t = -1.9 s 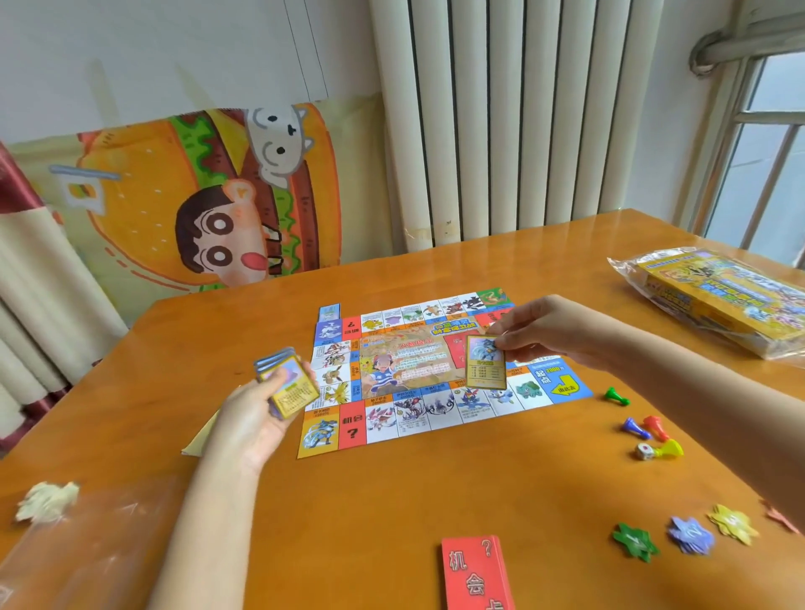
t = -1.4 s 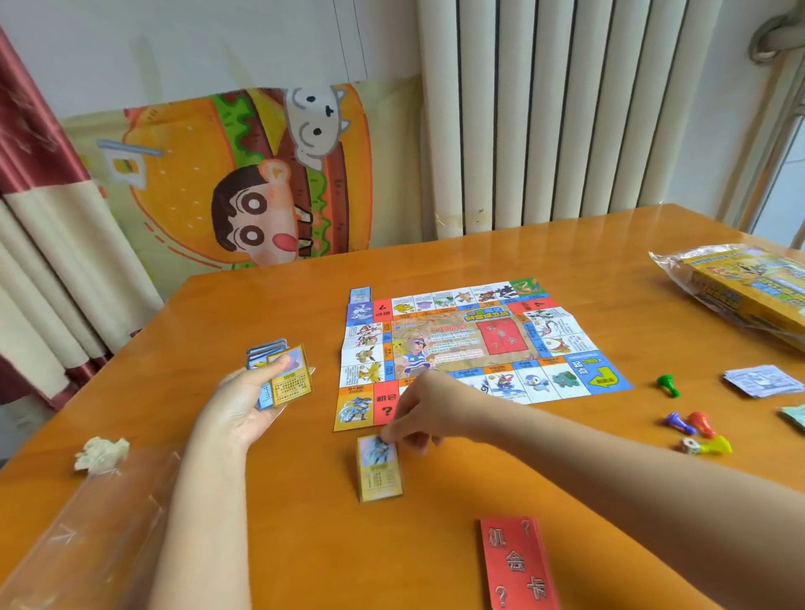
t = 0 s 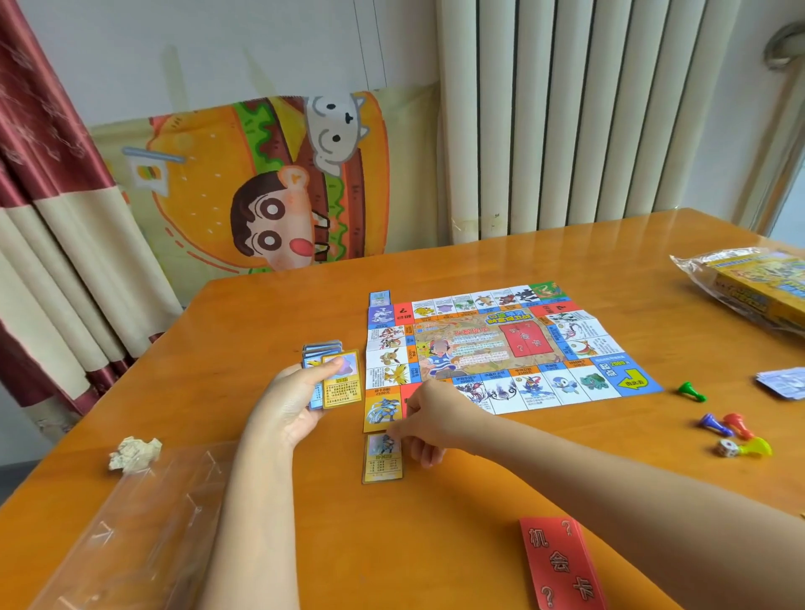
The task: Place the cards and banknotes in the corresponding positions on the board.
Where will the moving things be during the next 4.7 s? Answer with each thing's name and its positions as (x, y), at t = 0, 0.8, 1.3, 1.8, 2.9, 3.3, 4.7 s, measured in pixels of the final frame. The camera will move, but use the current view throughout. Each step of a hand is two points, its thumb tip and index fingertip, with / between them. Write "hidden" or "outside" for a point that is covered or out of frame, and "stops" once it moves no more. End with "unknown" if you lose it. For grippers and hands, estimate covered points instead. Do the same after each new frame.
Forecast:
stack of game cards: (326, 375) (385, 373) (389, 305) (386, 297) (370, 299) (350, 279) (301, 374)
yellow card with purple Ditto: (340, 380) (482, 351) (479, 278) (451, 264) (438, 288) stops
blue card with yellow Zapdos: hidden (391, 373) (397, 299) (391, 289) (376, 289) (358, 270) (387, 339)
left hand: (347, 364)/(344, 357) (385, 356)/(405, 349) (389, 300)/(401, 293) (387, 293)/(392, 289) (368, 293)/(376, 288) (348, 277)/(356, 271) (300, 366)/(310, 356)
right hand: (396, 430)/(413, 442) (493, 368)/(496, 346) (491, 287)/(489, 272) (447, 272)/(452, 255) (438, 291)/(437, 278) (435, 262)/(429, 257) (395, 337)/(394, 330)

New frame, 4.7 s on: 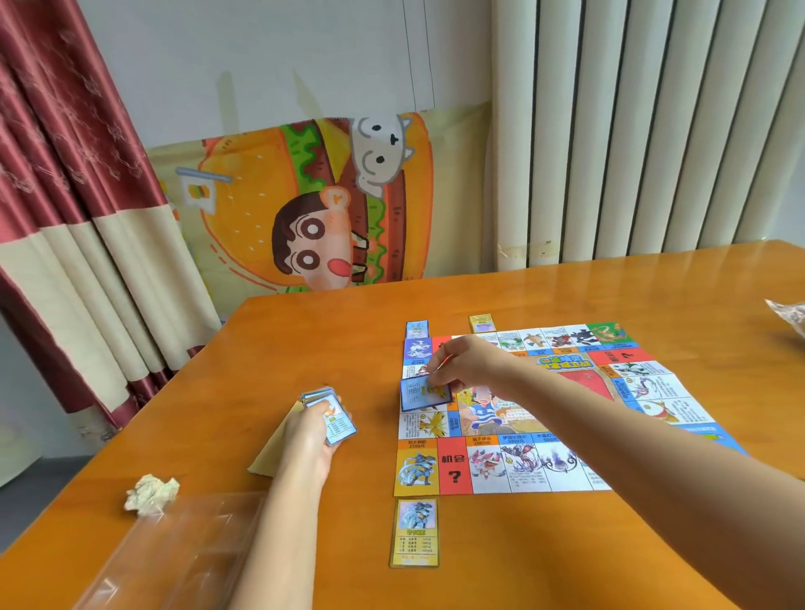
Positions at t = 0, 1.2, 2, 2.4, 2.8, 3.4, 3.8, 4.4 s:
stack of game cards: (328, 416) (300, 407) (313, 399) (384, 390) (463, 416) (477, 372) (467, 310) (448, 324)
blue card with yellow Zapdos: (425, 391) (371, 425) stops
blue card with orange Dragonite: (331, 419) (299, 409) (312, 402) (385, 395) (505, 431) (597, 332) (545, 291) (528, 313)
blue card with red Yveltal: hidden hidden hidden hidden (463, 419) (478, 374) (470, 311) (453, 324)
left hand: (328, 407)/(340, 397) (294, 403)/(306, 391) (299, 394)/(318, 378) (387, 382)/(395, 374) (504, 418)/(492, 405) (480, 374)/(494, 351) (477, 308)/(473, 297) (457, 322)/(454, 314)
right hand: (433, 383)/(433, 376) (380, 420)/(390, 402) (376, 386)/(376, 380) (432, 331)/(427, 337) (509, 405)/(479, 373) (605, 347)/(601, 332) (550, 305)/(533, 278) (529, 319)/(528, 306)

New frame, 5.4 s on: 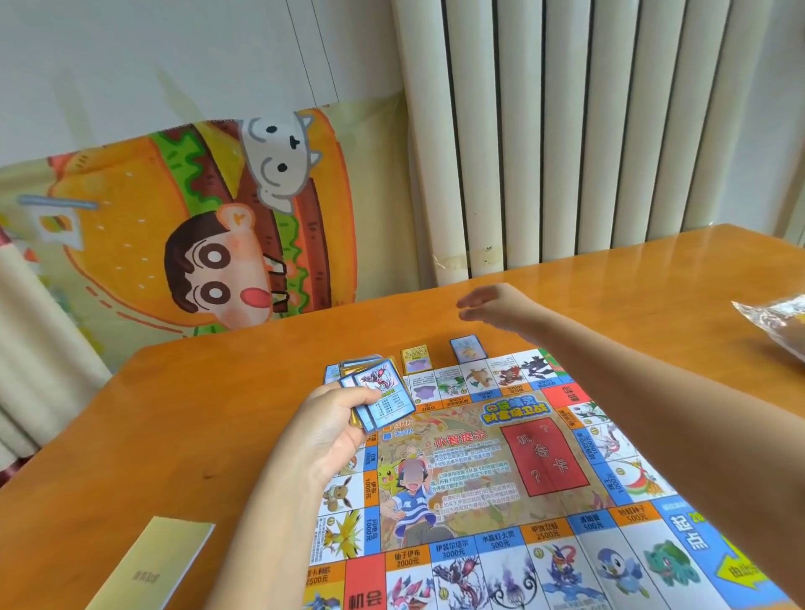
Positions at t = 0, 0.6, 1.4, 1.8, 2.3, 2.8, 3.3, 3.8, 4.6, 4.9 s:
stack of game cards: (376, 392) (375, 346) (326, 559) (321, 570) (326, 575) (339, 586) outside (289, 581) (234, 567) (235, 568)
blue card with red Yveltal: (381, 394) (431, 346) outside outside outside outside outside stops
yellow card with pink Sylveon: hidden (386, 353) (341, 588) (334, 605) (337, 608) outside outside outside outside outside
blue Piplup card: hidden hidden hidden hidden hidden hidden outside (291, 584) (251, 560) (253, 558)
left hand: (383, 398)/(381, 383) (427, 351)/(414, 327) (353, 550)/(352, 527) (344, 561)/(346, 543) (349, 567)/(352, 546) (364, 577)/(364, 554) outside/(422, 588) (289, 563)/(310, 544) (251, 543)/(237, 552) (257, 541)/(243, 549)
right hand: (461, 315)/(457, 306) (442, 357)/(446, 349) outside outside outside outside (515, 597)/(514, 584) (584, 558)/(567, 536) outside outside

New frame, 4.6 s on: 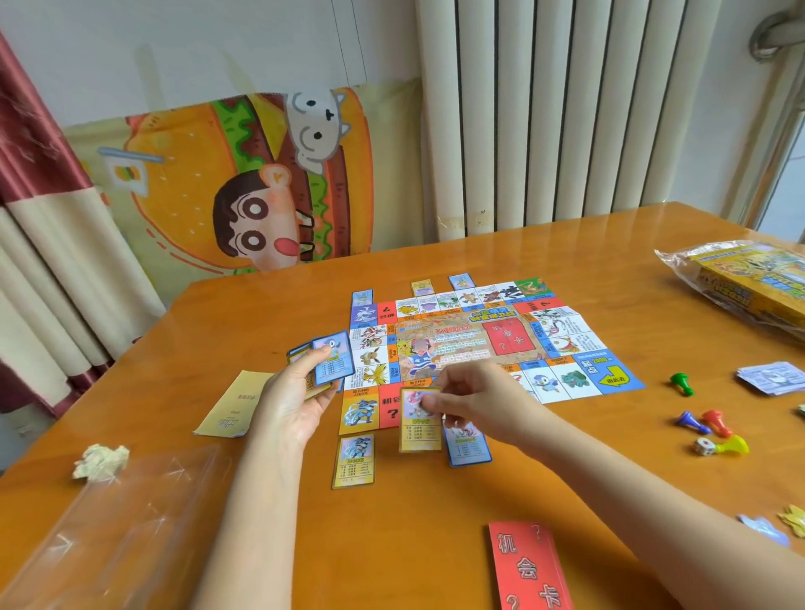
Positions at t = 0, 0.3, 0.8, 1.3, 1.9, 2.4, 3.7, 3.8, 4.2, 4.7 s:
stack of game cards: (323, 360) (322, 364) (335, 366) (345, 369) (362, 379) (388, 383) (425, 381) (428, 383) (434, 390) (439, 393)
yellow card with pink Sylveon: (420, 420) (414, 457) (425, 452) stops
blue Piplup card: (332, 357) (332, 360) (346, 362) (359, 368) (380, 381) (408, 388) (579, 417) (578, 425) stops
yellow Greninja card: hidden hidden hidden hidden hidden (375, 381) (426, 382) (429, 384) (436, 392) (440, 395)
left hand: (333, 348)/(324, 352) (334, 351)/(326, 355) (347, 354)/(335, 355) (360, 360)/(350, 358) (376, 378)/(374, 365) (400, 391)/(399, 371) (424, 372)/(444, 367) (425, 374)/(447, 369) (432, 382)/(452, 375) (440, 388)/(457, 380)
right hand: (422, 401)/(433, 408) (408, 438)/(412, 420) (417, 430)/(420, 382) (421, 425)/(424, 374) (473, 409)/(475, 406) (487, 430)/(498, 422) (578, 408)/(593, 410) (576, 417)/(591, 415) (570, 424)/(600, 424) (570, 417)/(600, 423)

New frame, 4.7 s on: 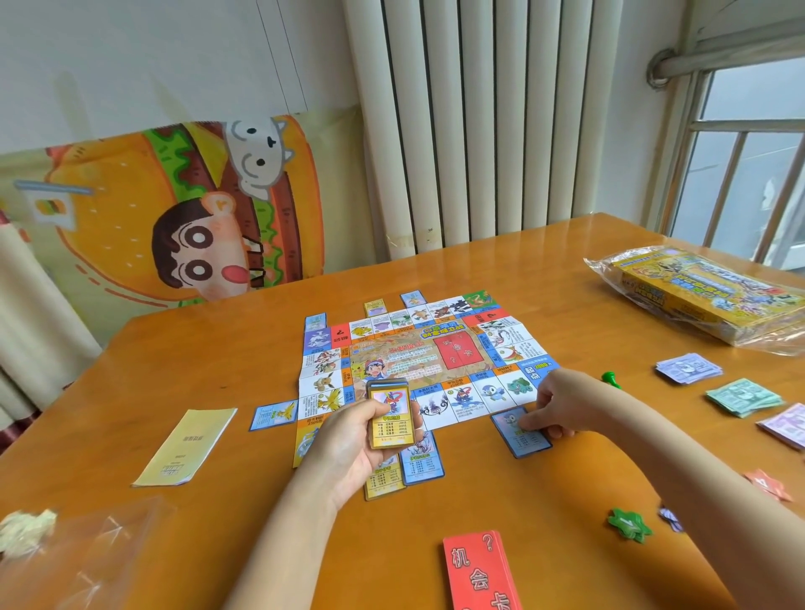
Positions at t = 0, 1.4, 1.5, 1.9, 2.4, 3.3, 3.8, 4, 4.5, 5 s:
stack of game cards: (390, 414) (376, 405) (375, 404) (378, 407) (391, 419) (389, 392) (362, 314) (362, 303) (362, 315) (360, 317)
yellow Greninja card: (390, 416) (481, 444) (482, 445) (487, 443) stops
yellow card with red Incineroar: hidden (377, 407) (377, 407) (380, 411) (394, 431) (422, 424) (431, 281) (445, 248) (435, 284) (432, 295)
blue card with black creature: hidden hidden hidden hidden hidden (389, 396) (362, 316) (362, 305) (362, 316) (360, 318)
left hand: (391, 409)/(407, 400) (387, 401)/(394, 389) (386, 400)/(393, 390) (390, 405)/(397, 391) (390, 408)/(405, 396) (432, 399)/(419, 392) (365, 306)/(372, 303) (362, 298)/(369, 297) (363, 310)/(365, 308) (362, 313)/(364, 310)
right hand: (516, 424)/(542, 426) (470, 422)/(482, 415) (470, 426)/(484, 417) (478, 428)/(500, 407) (477, 425)/(500, 406) (425, 402)/(423, 374) (445, 275)/(440, 277) (449, 259)/(447, 255) (435, 282)/(446, 282) (431, 293)/(446, 290)

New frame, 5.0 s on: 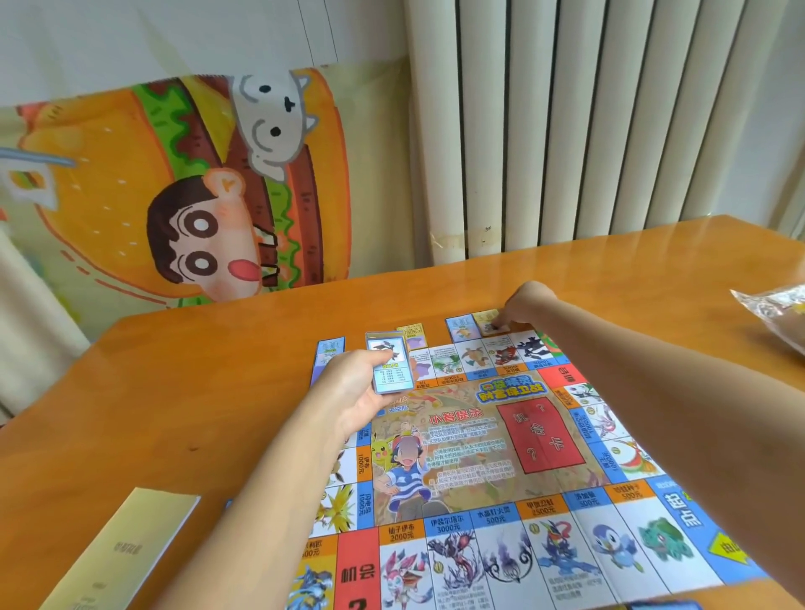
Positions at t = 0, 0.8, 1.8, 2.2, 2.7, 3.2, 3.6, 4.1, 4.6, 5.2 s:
stack of game cards: (389, 362) (406, 370) (465, 459) (492, 497) (514, 528) (503, 539) (517, 542) (485, 443) (434, 356) (418, 363)
blue Piplup card: (664, 606) (664, 606) outside outside outside outside outside outside outside hidden
blue card with black creature: (389, 363) (405, 372) (465, 461) (492, 501) (516, 533) (575, 573) (602, 539) (564, 484) (530, 283) (517, 319)
left hand: (392, 357)/(396, 351) (411, 366)/(420, 361) (473, 453)/(490, 441) (494, 490)/(524, 476) (515, 528)/(543, 510) (577, 563)/(548, 528) (560, 579)/(550, 533) (518, 452)/(513, 439) (436, 351)/(437, 339) (419, 360)/(422, 351)
right hand: (489, 321)/(512, 320) (514, 331)/(510, 328) outside outside outside/(666, 600) (592, 584)/(583, 519) (622, 539)/(593, 479) (582, 472)/(567, 463) (542, 291)/(550, 294) (527, 320)/(536, 310)

